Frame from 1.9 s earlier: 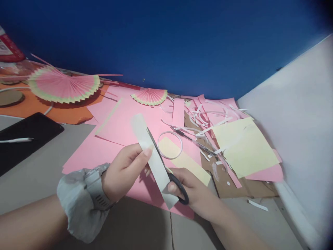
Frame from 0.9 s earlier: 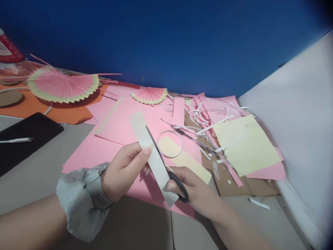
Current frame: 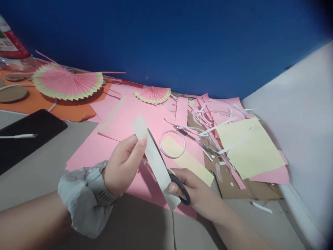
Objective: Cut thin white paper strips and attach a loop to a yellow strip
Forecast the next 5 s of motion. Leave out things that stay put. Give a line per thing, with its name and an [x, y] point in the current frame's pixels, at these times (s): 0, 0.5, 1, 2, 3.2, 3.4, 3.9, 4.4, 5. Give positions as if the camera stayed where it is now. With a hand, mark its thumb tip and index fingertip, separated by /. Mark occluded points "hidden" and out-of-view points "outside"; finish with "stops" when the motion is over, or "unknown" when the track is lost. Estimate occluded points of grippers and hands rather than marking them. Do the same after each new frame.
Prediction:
pale yellow paper strip with glossy white backing: [157, 163] [156, 164] [156, 164] [156, 164] [156, 167] [158, 173] [164, 188] [173, 196] [174, 196]
left hand: [146, 138]/[147, 156] [146, 138]/[147, 155] [146, 138]/[147, 156] [145, 138]/[145, 155] [142, 135]/[142, 151] [146, 138]/[145, 154] [160, 150]/[154, 168] [166, 156]/[157, 180] [164, 155]/[154, 178]
right hand: [165, 184]/[177, 190] [165, 183]/[177, 190] [164, 184]/[177, 191] [167, 183]/[177, 192] [167, 188]/[176, 195] [169, 189]/[173, 196] [175, 183]/[171, 190] [177, 183]/[167, 190] [178, 182]/[161, 189]

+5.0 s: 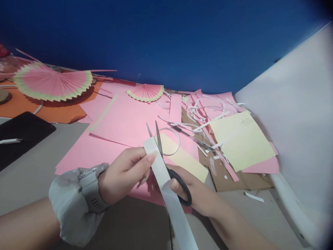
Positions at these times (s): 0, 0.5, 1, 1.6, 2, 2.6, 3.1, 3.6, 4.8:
left hand: [156, 153]/[148, 177] [157, 153]/[148, 176] [157, 153]/[148, 177] [156, 153]/[147, 176] [153, 152]/[148, 170] [151, 148]/[145, 169] stops
right hand: [170, 179]/[155, 187] [168, 178]/[152, 185] [166, 179]/[146, 180] [165, 179]/[151, 185] [163, 180]/[158, 188] [162, 182]/[149, 183] [164, 182]/[156, 188] [161, 182]/[157, 190] [160, 182]/[169, 188]

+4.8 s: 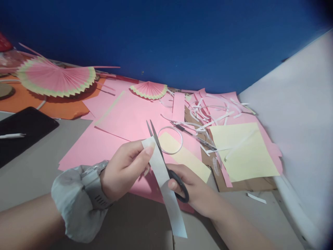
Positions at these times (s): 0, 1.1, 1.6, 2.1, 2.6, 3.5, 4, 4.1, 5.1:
pale yellow paper strip with glossy white backing: [166, 187] [167, 186] [169, 191] [176, 172] [170, 184] [175, 187] [170, 178] [171, 179] [164, 187]
black-handled scissors: [164, 161] [164, 161] [175, 148] [219, 130] [222, 121] [181, 138] [159, 143] [160, 142] [159, 145]
thin trimmed paper sliver: hidden hidden hidden hidden hidden hidden [171, 149] [173, 148] [233, 126]
left hand: [153, 146]/[149, 168] [153, 145]/[149, 166] [153, 142]/[150, 163] [160, 149]/[155, 161] [157, 142]/[157, 157] [168, 158]/[182, 157] [163, 149]/[173, 145] [164, 150]/[173, 147] [162, 149]/[172, 150]
right hand: [165, 181]/[172, 186] [165, 178]/[171, 188] [176, 165]/[174, 178] [238, 135]/[189, 145] [206, 131]/[199, 134] [188, 145]/[190, 133] [177, 155]/[173, 144] [183, 153]/[175, 145] [226, 126]/[234, 117]

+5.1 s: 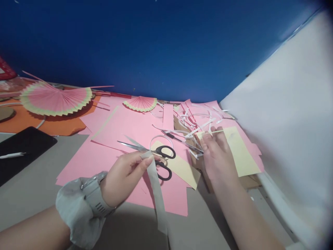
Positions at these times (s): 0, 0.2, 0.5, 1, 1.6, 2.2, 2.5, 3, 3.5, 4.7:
pale yellow paper strip with glossy white backing: [157, 190] [158, 191] [158, 193] [158, 184] [162, 180] [154, 171] [163, 175] [153, 163] [159, 155] [155, 137]
black-handled scissors: [149, 153] [149, 153] [149, 153] [149, 153] [164, 139] [174, 161] [187, 157] [188, 157] [210, 149] [191, 159]
left hand: [153, 156]/[163, 157] [154, 157]/[163, 158] [154, 157]/[163, 157] [153, 157]/[162, 154] [152, 158]/[161, 156] [142, 144]/[143, 147] [140, 143]/[143, 148] [132, 135]/[133, 144] [130, 135]/[131, 144] [161, 169]/[162, 180]

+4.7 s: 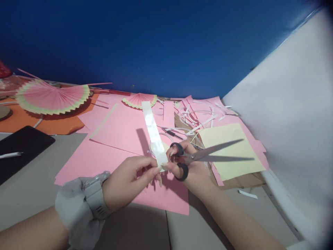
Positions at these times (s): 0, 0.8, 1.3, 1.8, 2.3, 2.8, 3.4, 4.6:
pale yellow paper strip with glossy white backing: [154, 135] [125, 122] [135, 128] [138, 131] [137, 130] [137, 130] [133, 125] [130, 119]
black-handled scissors: [191, 158] [169, 155] [160, 165] [162, 167] [163, 167] [163, 168] [163, 166] [160, 162]
left hand: [161, 168]/[162, 179] [145, 150]/[146, 157] [153, 159]/[151, 169] [155, 161]/[152, 171] [155, 161]/[154, 171] [155, 163]/[154, 172] [154, 161]/[155, 171] [152, 156]/[152, 167]
right hand: [164, 166]/[175, 156] [178, 170]/[159, 173] [175, 188]/[157, 187] [180, 188]/[156, 192] [169, 193]/[157, 190] [169, 197]/[158, 188] [168, 196]/[159, 188] [171, 188]/[166, 185]

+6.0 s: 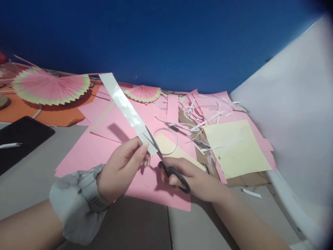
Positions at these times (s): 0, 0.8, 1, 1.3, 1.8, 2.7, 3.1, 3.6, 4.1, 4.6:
pale yellow paper strip with glossy white backing: [128, 112] [127, 112] [127, 111] [127, 111] [127, 112] [126, 114] [135, 123] [139, 130] stops
black-handled scissors: [161, 156] [161, 156] [161, 157] [161, 156] [161, 156] [159, 157] [162, 160] [165, 166] stops
left hand: [149, 144]/[149, 158] [148, 144]/[147, 160] [148, 144]/[147, 160] [148, 144]/[148, 160] [147, 144]/[146, 161] [141, 139]/[143, 155] [147, 143]/[147, 159] [153, 153]/[152, 167] stops
right hand: [166, 181]/[169, 182] [163, 179]/[173, 181] [163, 178]/[172, 182] [164, 179]/[172, 181] [163, 177]/[172, 181] [160, 180]/[171, 182] [166, 182]/[169, 184] [172, 182]/[162, 183] [167, 185]/[161, 182] [166, 183]/[164, 183]

